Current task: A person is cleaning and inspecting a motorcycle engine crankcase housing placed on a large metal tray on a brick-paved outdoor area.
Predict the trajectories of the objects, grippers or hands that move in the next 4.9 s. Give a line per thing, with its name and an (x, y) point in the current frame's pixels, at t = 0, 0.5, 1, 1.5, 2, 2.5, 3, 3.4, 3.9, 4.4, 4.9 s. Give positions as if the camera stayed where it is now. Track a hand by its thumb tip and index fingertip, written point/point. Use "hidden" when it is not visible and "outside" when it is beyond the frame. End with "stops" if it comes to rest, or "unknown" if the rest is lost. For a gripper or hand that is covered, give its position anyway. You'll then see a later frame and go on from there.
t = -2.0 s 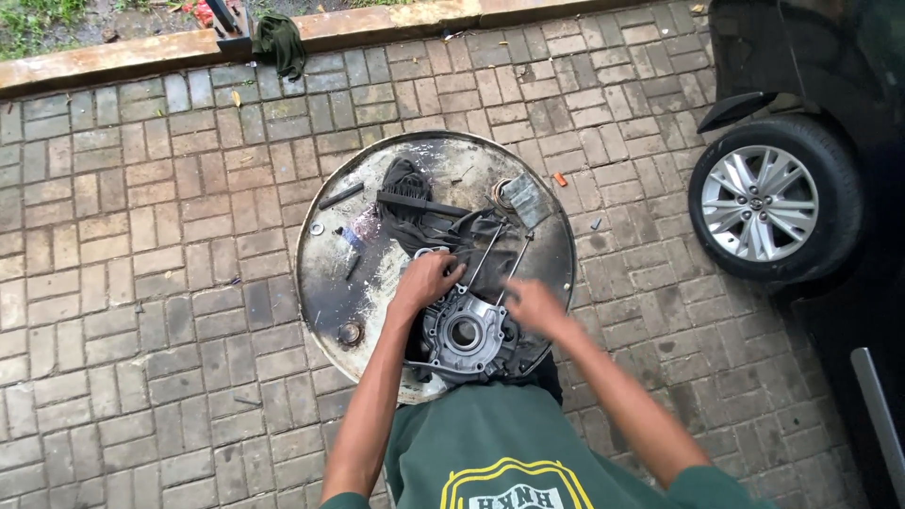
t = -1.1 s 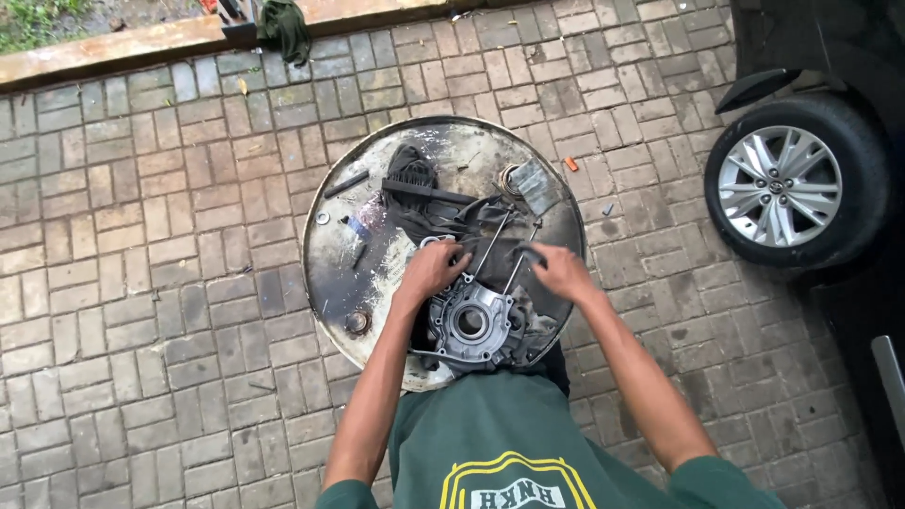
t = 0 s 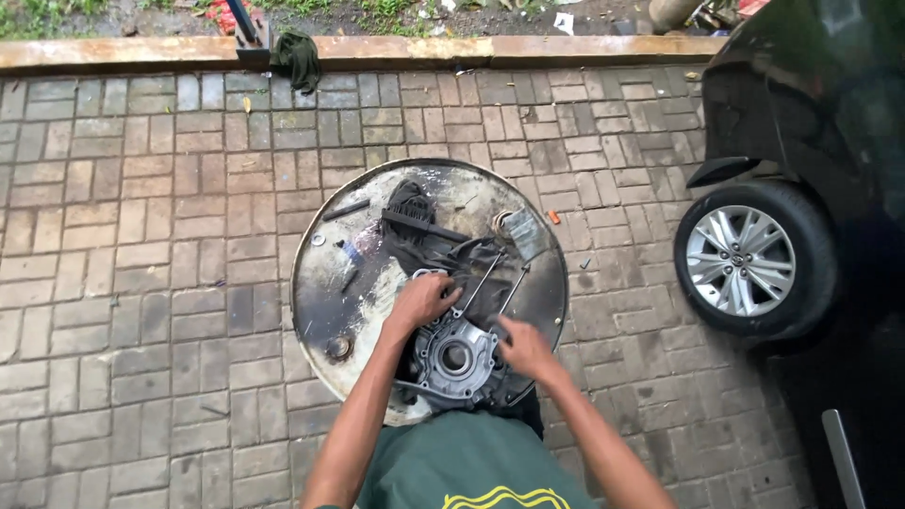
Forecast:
small dark gray sandpaper piece: (499, 331) (502, 328) (505, 331) (509, 317) (543, 266) (513, 334) (533, 292) (512, 329) (515, 320) (511, 323) (509, 326)
right hand: (493, 346)/(489, 319) (499, 337)/(495, 318) (499, 347)/(492, 325) (500, 333)/(497, 313) (535, 268)/(537, 259) (496, 332)/(502, 324) (516, 288)/(525, 281) (497, 322)/(509, 308) (498, 315)/(515, 305) (503, 317)/(508, 312) (497, 329)/(496, 327)

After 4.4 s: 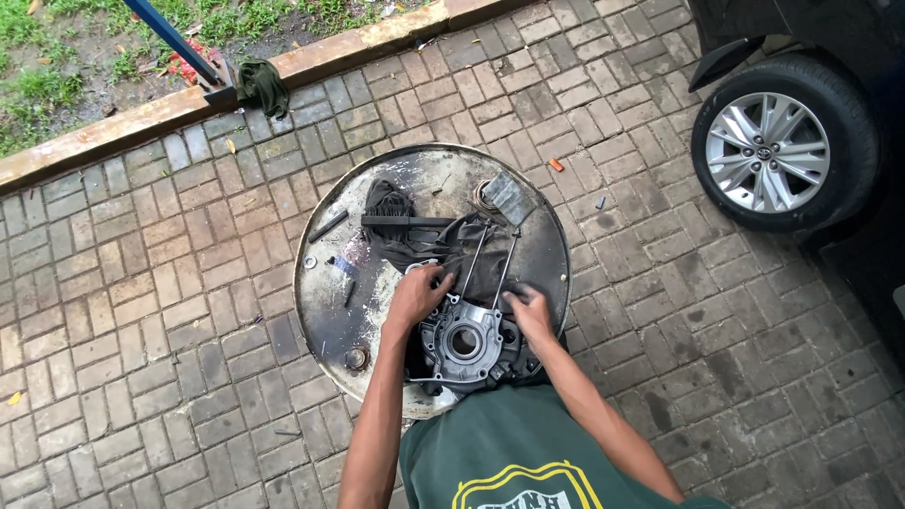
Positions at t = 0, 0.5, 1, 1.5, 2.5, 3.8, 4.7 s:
small dark gray sandpaper piece: (516, 294) (514, 298) (516, 289) (514, 292) (524, 256) (511, 264) (515, 237)
right hand: (505, 290)/(511, 283) (502, 304)/(502, 302) (504, 293)/(507, 297) (501, 290)/(500, 301) (518, 241)/(521, 250) (484, 263)/(509, 260) (507, 237)/(520, 238)

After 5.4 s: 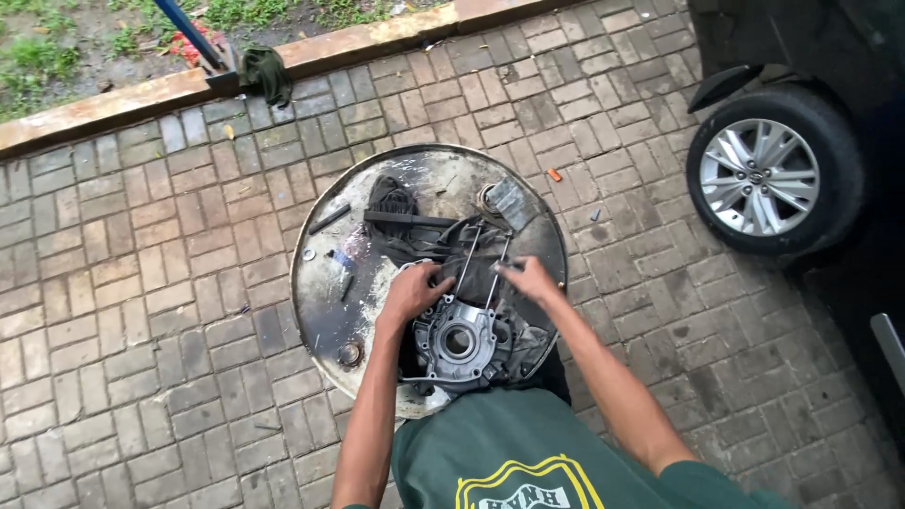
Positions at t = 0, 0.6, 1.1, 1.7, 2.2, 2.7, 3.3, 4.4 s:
small dark gray sandpaper piece: (511, 266) (514, 267) (503, 273) (509, 248) (547, 271) (542, 265) stops
dirty light gray rag: (527, 345) (527, 345) (527, 345) (527, 345) (527, 345) (528, 340) (546, 342) (516, 296)
right hand: (496, 269)/(509, 268) (500, 268)/(511, 270) (482, 278)/(500, 274) (501, 246)/(518, 238) (542, 274)/(552, 262) (521, 320)/(531, 301) (563, 306)/(559, 296) (490, 302)/(491, 299)

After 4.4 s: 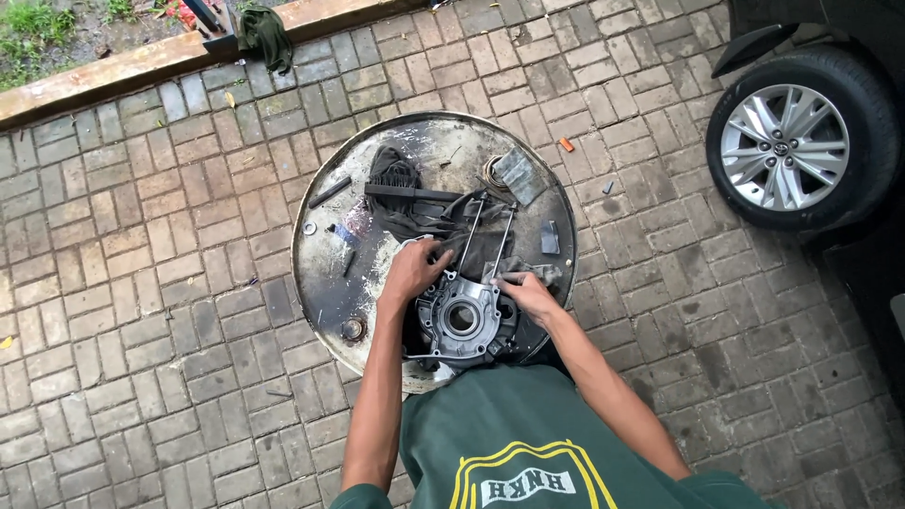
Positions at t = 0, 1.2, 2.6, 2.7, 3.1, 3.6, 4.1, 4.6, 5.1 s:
dirty light gray rag: (522, 273) (516, 275) (526, 276) (526, 277) (518, 276) (507, 266) (511, 246) (508, 242) (504, 267)
right hand: (496, 278)/(497, 275) (495, 280)/(492, 274) (490, 283)/(485, 278) (491, 283)/(485, 279) (499, 274)/(496, 267) (494, 263)/(489, 258) (496, 213)/(501, 215) (498, 199)/(505, 202) (490, 263)/(495, 266)

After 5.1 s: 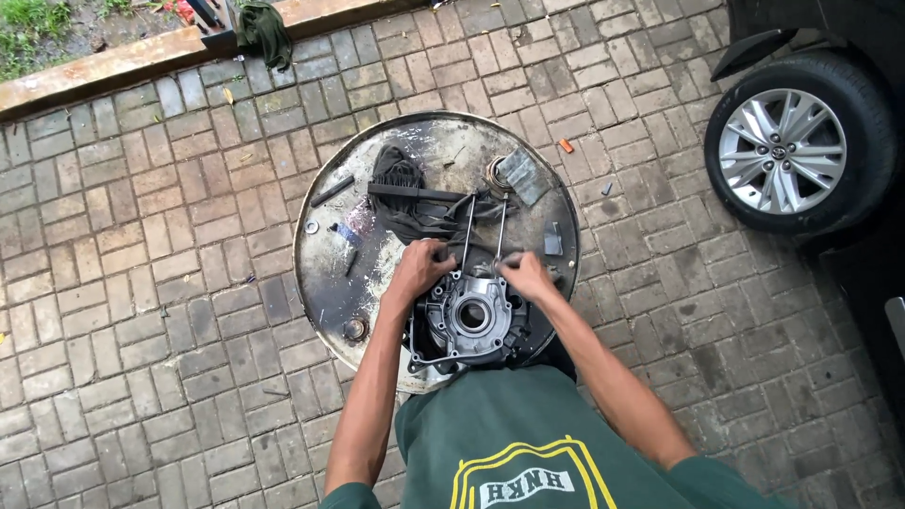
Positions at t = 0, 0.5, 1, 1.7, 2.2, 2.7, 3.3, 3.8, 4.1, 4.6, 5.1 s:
small dark gray sandpaper piece: (553, 242) (553, 242) (553, 242) (553, 242) (553, 242) (553, 242) (551, 240) (559, 238) (514, 253) (470, 262) (469, 261)
dirty light gray rag: (506, 269) (509, 260) (504, 264) (512, 251) (495, 274) (515, 270) (521, 246) stops
left hand: (460, 263)/(443, 269) (462, 267)/(448, 265) (460, 264)/(445, 266) (459, 265)/(444, 265) (459, 264)/(445, 265) (458, 263)/(443, 266) (446, 280)/(447, 273) stops
right hand: (492, 265)/(496, 268) (501, 229)/(510, 228) (499, 253)/(507, 260) (498, 209)/(503, 212) (496, 275)/(497, 276) (529, 272)/(521, 272) (551, 258)/(563, 243) (557, 247)/(565, 234) (498, 267)/(499, 253) (463, 276)/(467, 259) (461, 285)/(468, 279)

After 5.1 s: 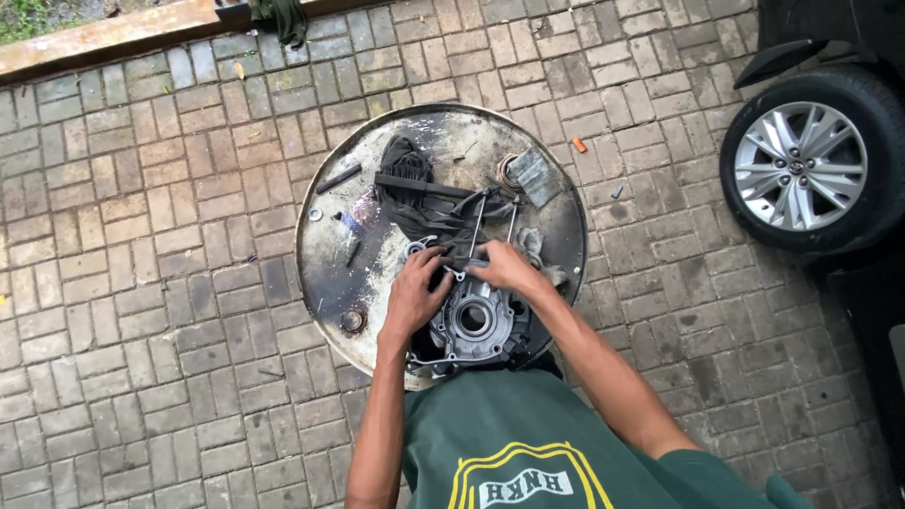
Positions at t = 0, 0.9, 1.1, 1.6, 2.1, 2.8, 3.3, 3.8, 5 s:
small dark gray sandpaper piece: (477, 259) (481, 240) (478, 253) (477, 249) (478, 247) (477, 229) (487, 237) (491, 229) (484, 226)
right hand: (466, 283)/(473, 277) (466, 250)/(480, 231) (464, 270)/(483, 231) (465, 262)/(478, 240) (463, 265)/(479, 242) (468, 247)/(477, 242) (467, 252)/(495, 198) (464, 245)/(496, 199) (470, 229)/(480, 222)

